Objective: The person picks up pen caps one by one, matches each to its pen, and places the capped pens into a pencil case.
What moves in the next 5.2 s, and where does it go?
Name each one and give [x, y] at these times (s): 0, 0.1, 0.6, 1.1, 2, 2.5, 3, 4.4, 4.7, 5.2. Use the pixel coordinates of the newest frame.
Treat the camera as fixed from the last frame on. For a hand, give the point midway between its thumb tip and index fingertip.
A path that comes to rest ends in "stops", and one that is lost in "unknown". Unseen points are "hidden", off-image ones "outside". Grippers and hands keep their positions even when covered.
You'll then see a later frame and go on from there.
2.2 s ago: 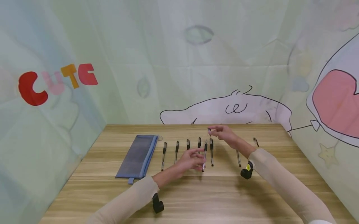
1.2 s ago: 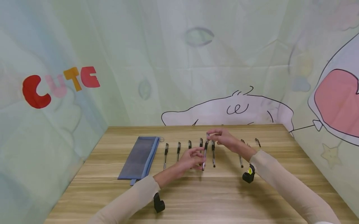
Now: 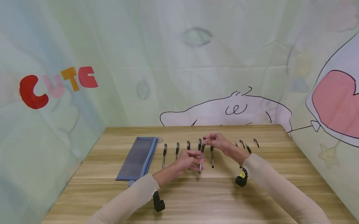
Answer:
black gel pen: [201, 158] [202, 157] [207, 155] [206, 156] [213, 154] [222, 150] [225, 153] stops
clear pen cap with black clip: [204, 142] [204, 141] [206, 139] [206, 140] [212, 141] [220, 138] [222, 144] stops
left hand: [196, 156] [196, 155] [201, 154] [200, 154] [206, 153] [215, 149] [218, 153] [232, 161] [233, 162] [230, 155]
right hand: [196, 139] [197, 139] [199, 136] [206, 139] [229, 143] [233, 143] [234, 145] [246, 149] stops

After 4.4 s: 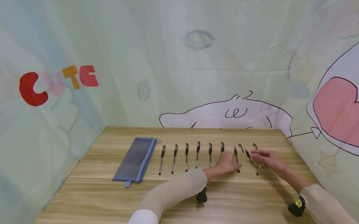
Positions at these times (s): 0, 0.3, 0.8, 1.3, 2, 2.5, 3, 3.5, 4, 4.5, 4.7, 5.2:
black gel pen: [237, 159] [236, 158] [234, 155] [222, 155] [195, 157] [189, 158] [191, 158] [191, 158] [195, 157] [199, 160] [200, 159] [203, 161]
clear pen cap with black clip: [241, 147] [241, 147] [241, 147] [241, 147] [241, 147] [241, 147] [241, 147] [240, 146] [237, 146] [229, 141] [222, 140] [210, 140]
left hand: [230, 165] [231, 166] [228, 159] [216, 156] [191, 157] [186, 158] [187, 159] [187, 159] [191, 157] [194, 160] [195, 160] [197, 162]
right hand: [244, 153] [245, 154] [245, 154] [243, 153] [237, 150] [235, 144] [232, 142] [231, 143] [228, 142] [219, 138] [214, 137] [201, 137]

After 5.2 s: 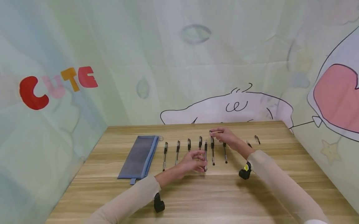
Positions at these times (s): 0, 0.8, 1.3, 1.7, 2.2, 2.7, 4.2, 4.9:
black gel pen: [206, 156] [204, 155] [203, 153] [203, 153] [202, 153] [198, 151] [207, 153] [227, 149]
clear pen cap with black clip: [211, 135] [205, 139] [205, 137] [204, 137] [202, 136] [198, 135] [210, 139] [230, 136]
left hand: [200, 157] [199, 156] [199, 153] [198, 153] [197, 153] [194, 151] [203, 153] [222, 149]
right hand: [203, 132] [198, 136] [198, 134] [197, 135] [196, 134] [202, 137] [239, 140] [242, 141]

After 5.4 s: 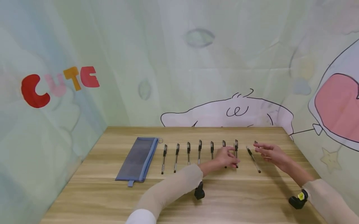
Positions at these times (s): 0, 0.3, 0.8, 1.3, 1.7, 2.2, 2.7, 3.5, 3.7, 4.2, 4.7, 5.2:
black gel pen: [236, 155] [239, 153] [242, 150] [234, 153] stops
black gel pen: [254, 159] [254, 159] [254, 159] [254, 159] [254, 159] [253, 156] [252, 156] [229, 151] [210, 152] [185, 154] stops
left hand: [230, 154] [232, 153] [233, 154] [234, 154] [241, 154] [250, 163] [247, 165] [226, 155] [207, 153] [184, 158] stops
right hand: [245, 146] [246, 147] [247, 147] [249, 147] [252, 147] [256, 146] [257, 147] [258, 147] [258, 147] [255, 144] [251, 140] [248, 142]

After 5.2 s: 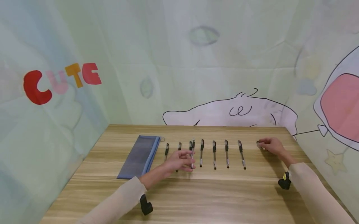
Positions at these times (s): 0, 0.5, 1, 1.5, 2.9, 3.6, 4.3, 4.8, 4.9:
black gel pen: [193, 154] [195, 153] [201, 154] [206, 156] stops
clear pen cap with black clip: [259, 144] [253, 141] [237, 136] [222, 137] [212, 142] stops
left hand: [188, 156] [190, 155] [195, 153] [200, 156] stops
right hand: [251, 142] [244, 138] [228, 133] [214, 133] [205, 140] [203, 140] [220, 140] [240, 144] [242, 144]

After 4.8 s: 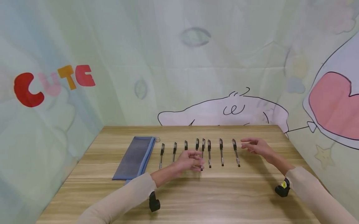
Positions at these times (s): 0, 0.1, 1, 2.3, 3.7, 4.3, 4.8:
black gel pen: [203, 156] [203, 156] [224, 151] [252, 154] stops
clear pen cap with black clip: [204, 142] [204, 142] [225, 137] [248, 143] stops
left hand: [196, 157] [197, 157] [218, 150] [245, 153] [164, 145] [148, 145] [135, 147]
right hand: [234, 142] [236, 142] [245, 146] [254, 149] [246, 148] [245, 147] [236, 148]

